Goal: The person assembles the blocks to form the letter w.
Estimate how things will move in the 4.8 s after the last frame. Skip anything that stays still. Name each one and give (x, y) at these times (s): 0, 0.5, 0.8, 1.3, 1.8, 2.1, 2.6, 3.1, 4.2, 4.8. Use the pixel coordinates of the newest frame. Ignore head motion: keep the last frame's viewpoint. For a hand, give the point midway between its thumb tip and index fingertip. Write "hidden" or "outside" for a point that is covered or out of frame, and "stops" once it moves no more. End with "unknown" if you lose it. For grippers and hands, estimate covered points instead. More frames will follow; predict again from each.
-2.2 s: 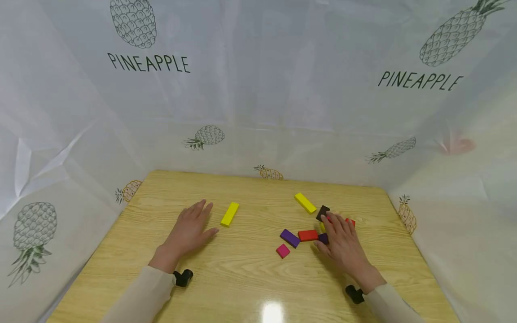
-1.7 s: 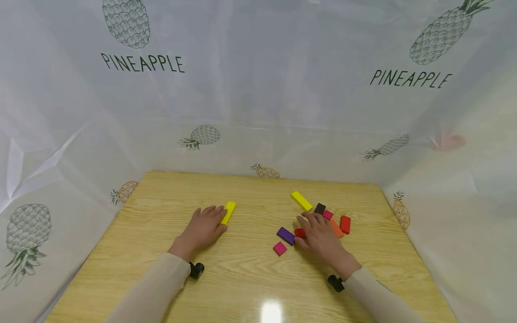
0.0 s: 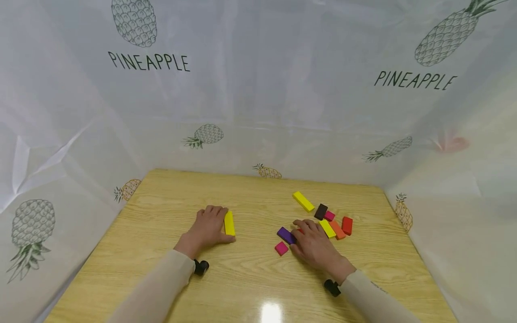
long yellow block: (229, 223) (229, 224) (229, 224) (228, 224) (229, 224) (234, 228) (244, 239) stops
purple rectangular block: (287, 236) (287, 236) (287, 236) (285, 236) (283, 234) (283, 233) (284, 234) (284, 234) (266, 215) (241, 211)
left hand: (232, 226) (231, 227) (231, 228) (231, 228) (231, 228) (237, 233) (247, 245) (244, 243) (246, 247) (246, 247)
right hand: (293, 244) (293, 245) (292, 244) (288, 236) (286, 237) (287, 236) (286, 237) (286, 236) (270, 218) (244, 214)

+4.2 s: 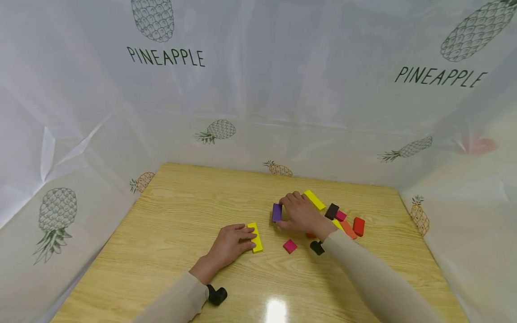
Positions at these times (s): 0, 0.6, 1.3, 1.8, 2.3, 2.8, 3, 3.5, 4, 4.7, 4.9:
purple rectangular block: (276, 213) (252, 207) (247, 212) stops
left hand: (256, 244) (256, 243) (256, 243) (256, 242) (256, 242) (253, 232) stops
right hand: (281, 216) (254, 210) (250, 213) (251, 214) (251, 215) (261, 211) (269, 215) (290, 227) (295, 245) (292, 252) (289, 253)

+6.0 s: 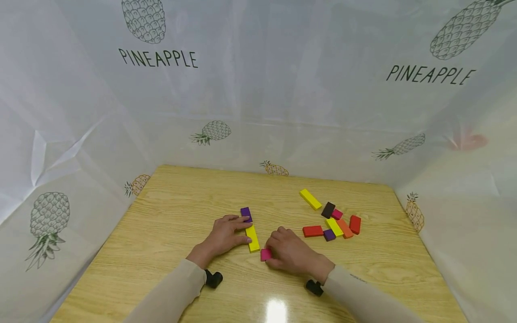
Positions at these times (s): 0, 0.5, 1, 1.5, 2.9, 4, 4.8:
red rectangular block: (313, 231) (313, 231) (313, 231) (313, 231) (310, 234) (308, 230) (281, 240)
right hand: (269, 259) (267, 259) (267, 259) (277, 247) (312, 237) (315, 238) (287, 247)

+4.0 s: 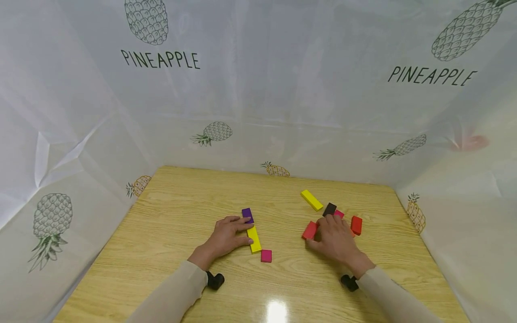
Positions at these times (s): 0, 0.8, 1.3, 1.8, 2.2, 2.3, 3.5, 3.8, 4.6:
red rectangular block: (309, 231) (283, 241) (278, 242) stops
short yellow block: (336, 227) (336, 227) (336, 227) (336, 227) (336, 227) (336, 227) (336, 227) (334, 226) (309, 220)
right hand: (317, 239) (289, 247) (283, 248) (284, 248) (283, 248) (283, 248) (333, 238) (338, 240) (314, 237)

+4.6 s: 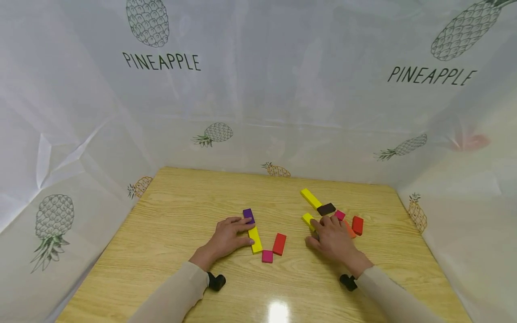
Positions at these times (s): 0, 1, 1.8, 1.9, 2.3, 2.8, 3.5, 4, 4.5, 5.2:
short yellow block: (309, 221) (305, 222) (302, 222) (299, 222) (290, 224) (285, 223) stops
right hand: (315, 237) (314, 227) (308, 227) (306, 227) (296, 228) (291, 227) (291, 226) (289, 229) (289, 229) (298, 226)

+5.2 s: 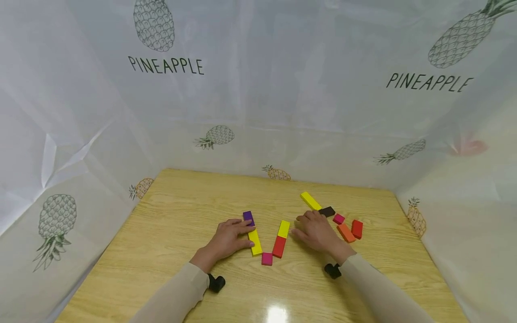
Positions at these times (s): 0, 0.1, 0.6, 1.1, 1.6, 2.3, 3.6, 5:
small purple square block: hidden hidden hidden (325, 242) (325, 241) (325, 240) (295, 219) (294, 220)
left hand: (255, 238) (255, 238) (267, 236) (289, 244) stops
right hand: (297, 228) (301, 229) (317, 230) (329, 235) (331, 238) (330, 245) (300, 223) (299, 224)

